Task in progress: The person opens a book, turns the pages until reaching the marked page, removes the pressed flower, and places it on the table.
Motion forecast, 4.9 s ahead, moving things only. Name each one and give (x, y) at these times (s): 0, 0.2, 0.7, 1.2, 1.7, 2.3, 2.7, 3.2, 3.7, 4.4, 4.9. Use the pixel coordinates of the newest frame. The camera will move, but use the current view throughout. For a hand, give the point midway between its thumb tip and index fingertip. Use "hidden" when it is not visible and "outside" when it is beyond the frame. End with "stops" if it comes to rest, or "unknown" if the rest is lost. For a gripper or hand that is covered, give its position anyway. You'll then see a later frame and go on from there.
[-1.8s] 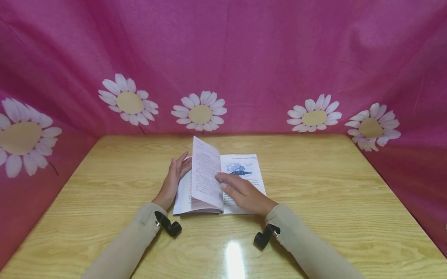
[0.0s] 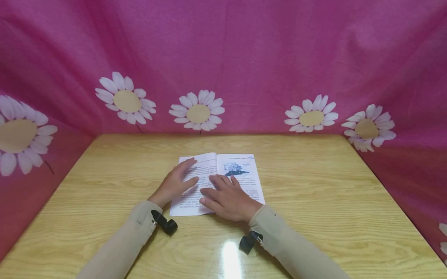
left hand: (201, 167) (207, 175) (210, 183) (210, 183) unknown
right hand: (205, 194) (205, 193) (207, 191) (232, 169) (245, 168) (245, 168) (247, 163) (257, 157) (255, 155) (233, 175) (222, 180)

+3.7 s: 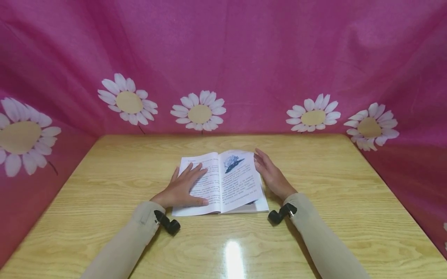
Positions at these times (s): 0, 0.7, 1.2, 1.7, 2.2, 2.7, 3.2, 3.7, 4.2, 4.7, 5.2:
left hand: (212, 183) (202, 163) (184, 153) (178, 152) (173, 151) (177, 151) (206, 170) (212, 180) (212, 181) unknown
right hand: (257, 155) (235, 175) (223, 180) (218, 185) (213, 191) (210, 193) (210, 193) (210, 193) (223, 174) (247, 166) (248, 168)

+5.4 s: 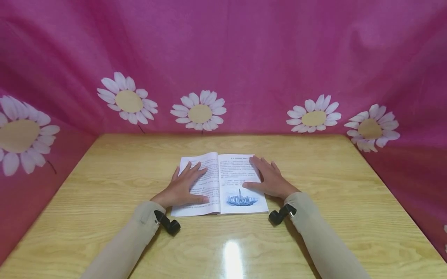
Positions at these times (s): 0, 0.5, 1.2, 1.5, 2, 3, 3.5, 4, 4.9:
right hand: (249, 168) (249, 167) (256, 157) (256, 155) (257, 157) (228, 179) (218, 186) (209, 196) (208, 199)

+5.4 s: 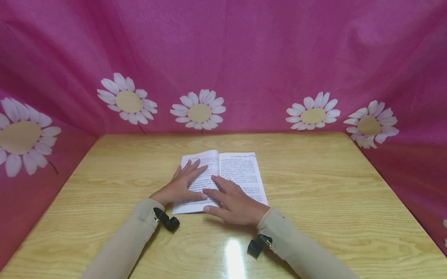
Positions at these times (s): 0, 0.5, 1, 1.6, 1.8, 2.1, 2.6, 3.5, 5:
right hand: (209, 197) (226, 178) (244, 169) (244, 168) (245, 165) (246, 158) (249, 160) (226, 178) (206, 194)

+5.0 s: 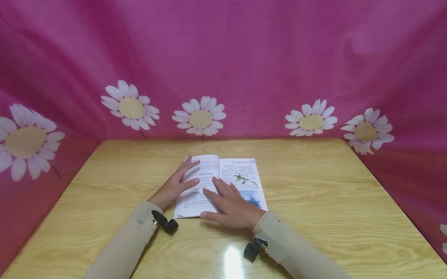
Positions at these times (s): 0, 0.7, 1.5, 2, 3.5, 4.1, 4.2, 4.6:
pressed flower with green stem: (244, 180) (244, 180) (244, 180) (242, 180) (246, 184) (249, 183) (249, 183) (253, 178)
left hand: (203, 168) (209, 181) unknown
right hand: (207, 198) (223, 185) (255, 181) (253, 183) (260, 185) (263, 184) (263, 185) (267, 183)

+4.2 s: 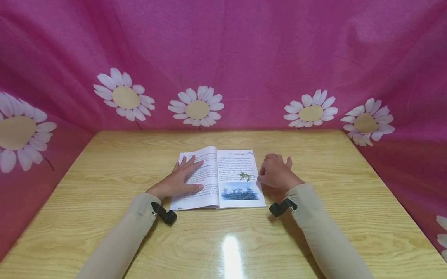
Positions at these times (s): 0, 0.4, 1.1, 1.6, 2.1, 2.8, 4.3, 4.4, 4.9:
red-covered paperback book: (219, 178) (219, 178) (219, 178) (219, 178) (219, 178) (219, 178) (238, 178) stops
pressed flower with green stem: (247, 176) (251, 170) (283, 163) stops
right hand: (261, 178) (265, 176) (292, 172) (294, 173) (276, 163) (253, 179) (294, 156) (296, 155) (291, 156)

